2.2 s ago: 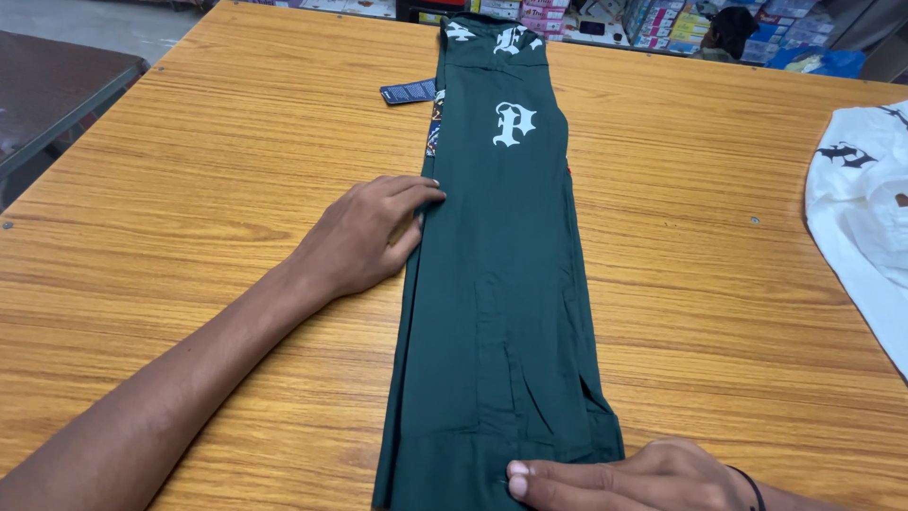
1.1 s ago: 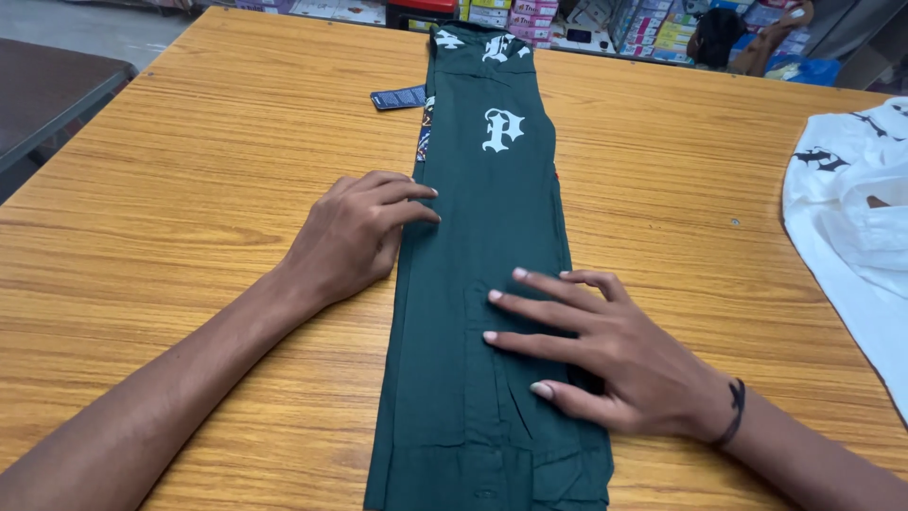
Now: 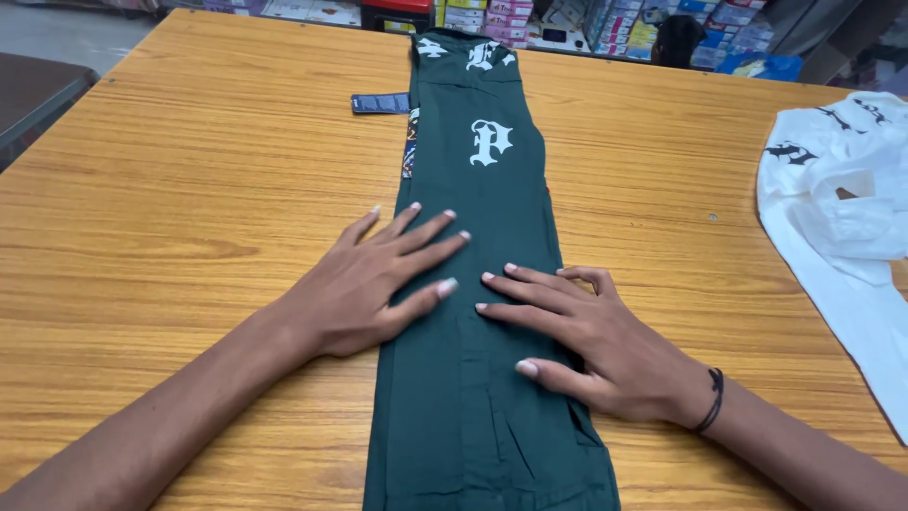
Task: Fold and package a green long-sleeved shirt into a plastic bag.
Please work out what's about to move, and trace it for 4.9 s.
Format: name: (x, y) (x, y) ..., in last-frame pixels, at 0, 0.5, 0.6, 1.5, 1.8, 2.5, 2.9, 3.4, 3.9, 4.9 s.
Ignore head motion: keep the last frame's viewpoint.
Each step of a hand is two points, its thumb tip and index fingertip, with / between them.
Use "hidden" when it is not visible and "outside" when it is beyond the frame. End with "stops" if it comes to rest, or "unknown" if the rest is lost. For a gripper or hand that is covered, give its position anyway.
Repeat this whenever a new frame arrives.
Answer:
green long-sleeved shirt: (478, 258) (479, 260) (477, 258) (478, 259) (478, 259) (477, 238) (480, 236) (484, 264) (489, 244) (488, 205)
left hand: (446, 300)/(464, 243) (432, 270)/(432, 215) (436, 281)/(443, 226) (373, 324)/(461, 267) (428, 392)/(515, 316) (452, 309)/(428, 317) (436, 264)/(406, 312) (487, 436)/(514, 437) (448, 292)/(428, 308) (450, 288)/(384, 152)
right hand: (523, 372)/(486, 304) (560, 288)/(553, 221) (554, 298)/(538, 225) (591, 351)/(526, 292) (588, 354)/(520, 295) (614, 392)/(566, 328) (582, 412)/(567, 313) (570, 447)/(553, 438) (604, 319)/(579, 293) (557, 283)/(573, 211)

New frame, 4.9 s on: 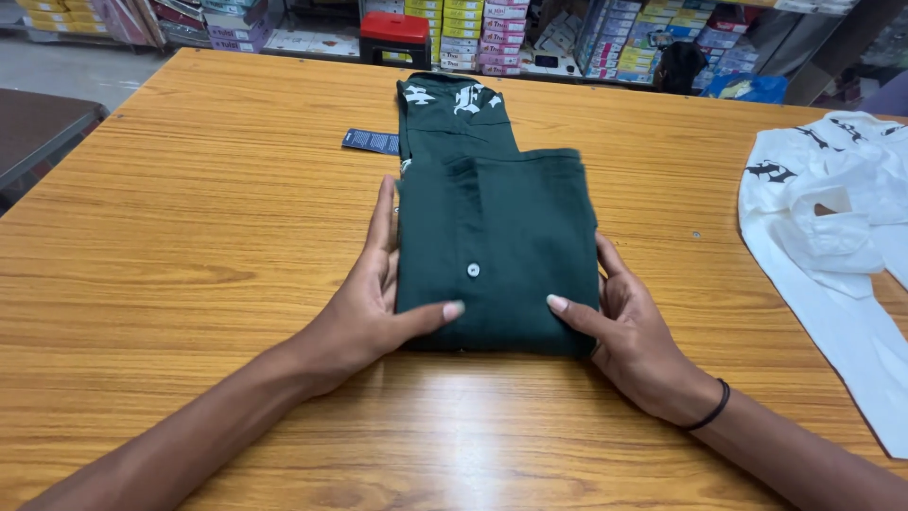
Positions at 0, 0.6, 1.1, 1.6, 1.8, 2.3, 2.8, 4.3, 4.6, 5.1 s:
green long-sleeved shirt: (485, 227) (475, 218) (476, 224) (475, 227) (477, 225) (478, 229) (489, 299) stops
left hand: (450, 309)/(385, 178) (423, 293)/(423, 232) (456, 321)/(414, 244) (426, 280)/(400, 227) (470, 331)/(474, 249) (478, 374)/(479, 294) (473, 375)/(498, 293) (370, 236)/(354, 190) (347, 234)/(318, 202) (354, 237)/(344, 202)
right hand: (554, 302)/(567, 232) (550, 291)/(565, 228) (545, 311)/(583, 227) (545, 311)/(572, 234) (524, 360)/(512, 273) (522, 373)/(494, 302) (516, 416)/(511, 340) (517, 410)/(502, 300) stops

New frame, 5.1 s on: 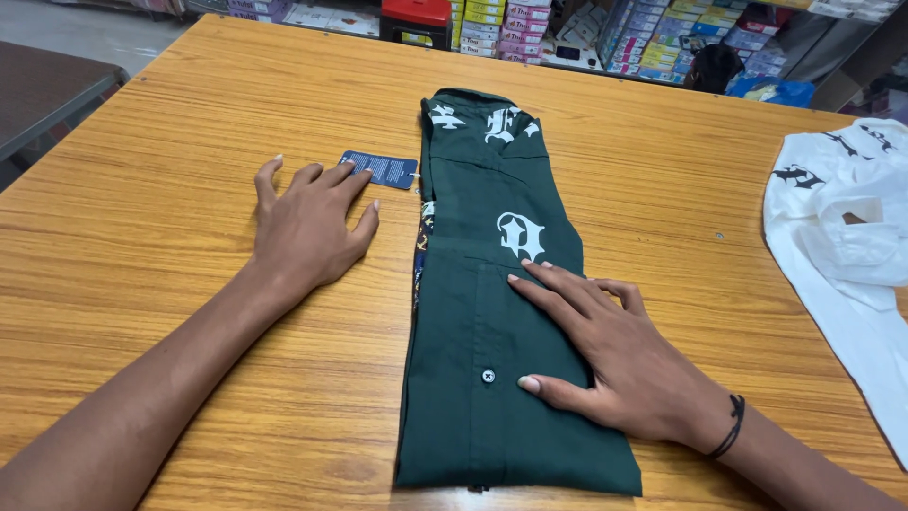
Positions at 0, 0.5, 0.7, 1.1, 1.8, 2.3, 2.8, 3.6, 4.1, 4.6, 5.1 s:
green long-sleeved shirt: (501, 284) (499, 285) (501, 280) (503, 278) (520, 310) (519, 315) (516, 319) stops
left hand: (371, 210)/(362, 175) (444, 276)/(471, 225) (472, 334)/(502, 261) (467, 308)/(487, 248) (450, 289)/(452, 274) (449, 300)/(460, 276) (455, 283)/(461, 260) (454, 275)/(443, 251) (452, 281)/(437, 274) (444, 274)/(427, 275) (445, 276)/(425, 277)
right hand: (529, 385)/(518, 279) (527, 379)/(511, 274) (538, 356)/(523, 262) (541, 335)/(537, 256) (569, 301)/(585, 308) (571, 294)/(575, 281) (576, 280)/(557, 251) (575, 281)/(563, 255) (569, 290)/(548, 261) stops

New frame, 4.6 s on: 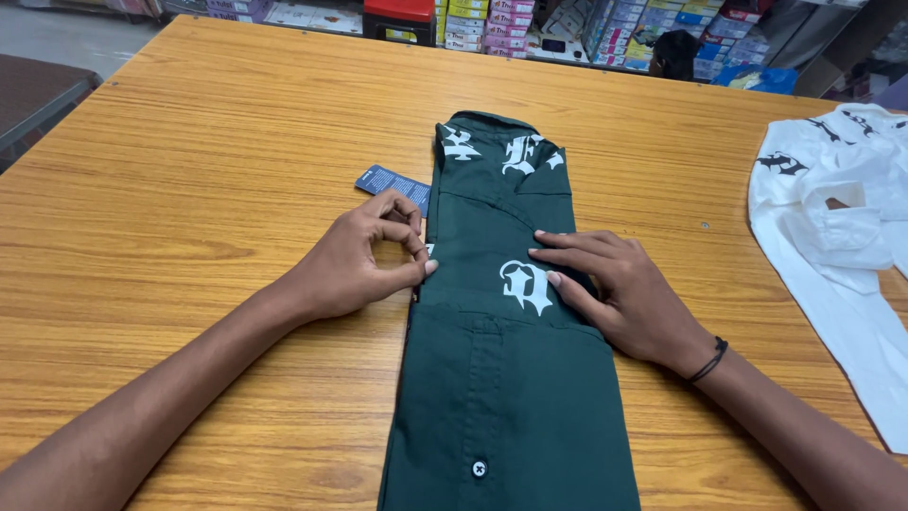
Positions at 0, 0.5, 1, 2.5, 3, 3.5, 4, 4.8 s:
green long-sleeved shirt: (505, 321) (505, 321) (499, 321) (509, 349) stops
left hand: (433, 272)/(415, 274) (434, 274)/(413, 276) (421, 273)/(403, 270) (445, 295)/(453, 230) (442, 293)/(451, 228) (444, 294)/(449, 228) (443, 297)/(469, 234) (513, 504)/(578, 432)
right hand: (558, 283)/(538, 255) (557, 285)/(537, 257) (553, 287)/(538, 254) (546, 307)/(531, 254) (567, 266)/(563, 210) (573, 254)/(580, 212) (570, 264)/(550, 218) (555, 261)/(530, 209)

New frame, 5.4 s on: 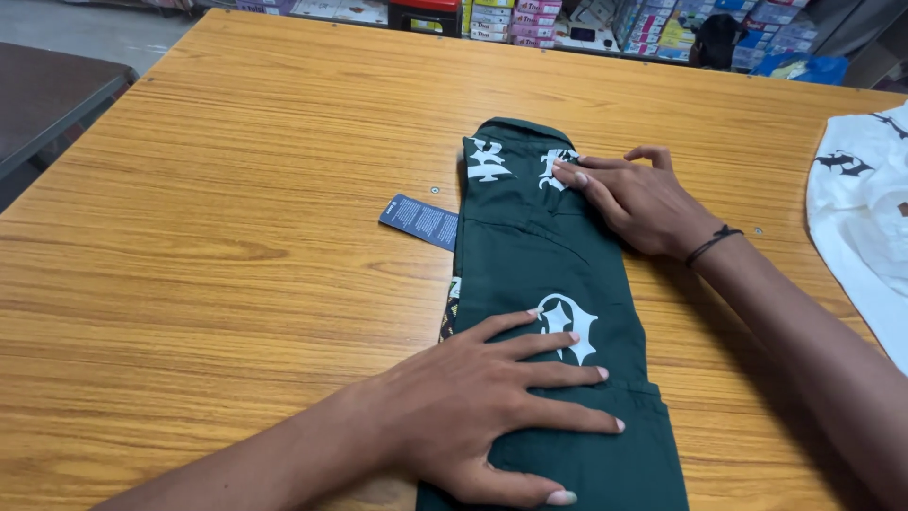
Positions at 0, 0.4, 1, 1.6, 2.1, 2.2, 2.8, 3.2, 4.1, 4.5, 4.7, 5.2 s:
green long-sleeved shirt: (546, 348) (545, 338) (536, 330) (523, 327) (527, 326) (528, 327) (529, 327) (528, 327) (532, 329) (532, 328) (532, 329) (568, 295)
left hand: (555, 504)/(615, 432) (553, 480)/(613, 410) (551, 449)/(598, 380) (512, 349)/(534, 272) (496, 310)/(496, 242) (494, 311)/(498, 242) (490, 305)/(492, 247) (477, 302)/(482, 241) outside/(647, 510) outside/(645, 509) outside outside
right hand: (588, 182)/(557, 168) (593, 176)/(572, 161) (585, 325)/(547, 265) (577, 319)/(548, 257) (587, 328)/(559, 256) (587, 329)/(560, 256) (587, 328)/(562, 257) (587, 325)/(563, 255) (603, 303)/(574, 253) (577, 390)/(512, 337) (577, 394)/(518, 326) (602, 311)/(560, 261)

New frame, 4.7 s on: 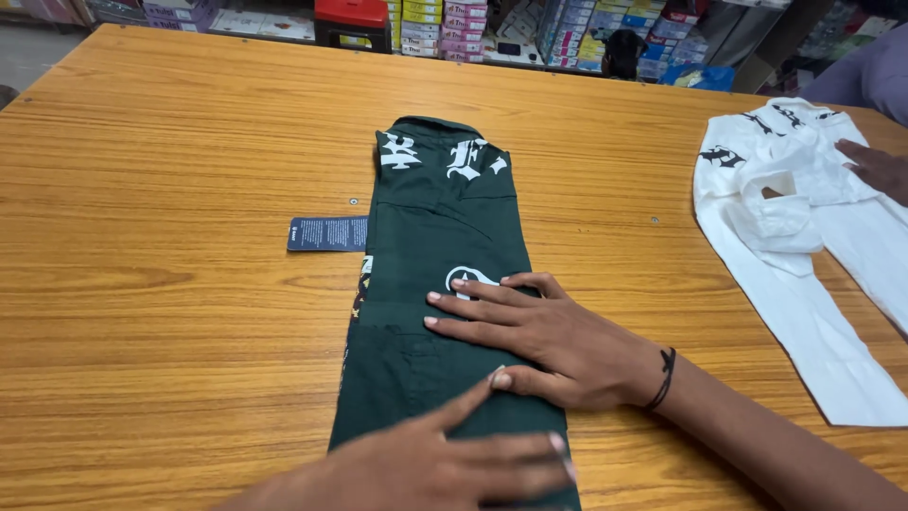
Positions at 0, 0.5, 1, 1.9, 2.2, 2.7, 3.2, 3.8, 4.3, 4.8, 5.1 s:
green long-sleeved shirt: (450, 321) (479, 285) (483, 251) (502, 240) (472, 275) (468, 277) (460, 279) (447, 294) (439, 300) (424, 292) (438, 292)
left hand: outside/(555, 500) (493, 509)/(558, 481) (456, 377)/(475, 346) (453, 352)/(347, 174) (437, 306)/(363, 189) (413, 281)/(396, 202) (396, 260)/(371, 194) (391, 263)/(366, 212) (389, 261)/(353, 205) (362, 232)/(323, 199) (411, 289)/(386, 229)
right hand: (492, 377)/(436, 320) (514, 297)/(473, 254) (563, 329)/(502, 252) (554, 305)/(537, 307) (530, 267)/(509, 277) (522, 273)/(505, 256) (514, 283)/(527, 262) (526, 303)/(576, 212) (543, 242)/(538, 215) (545, 280)/(520, 264) (525, 286)/(504, 240)

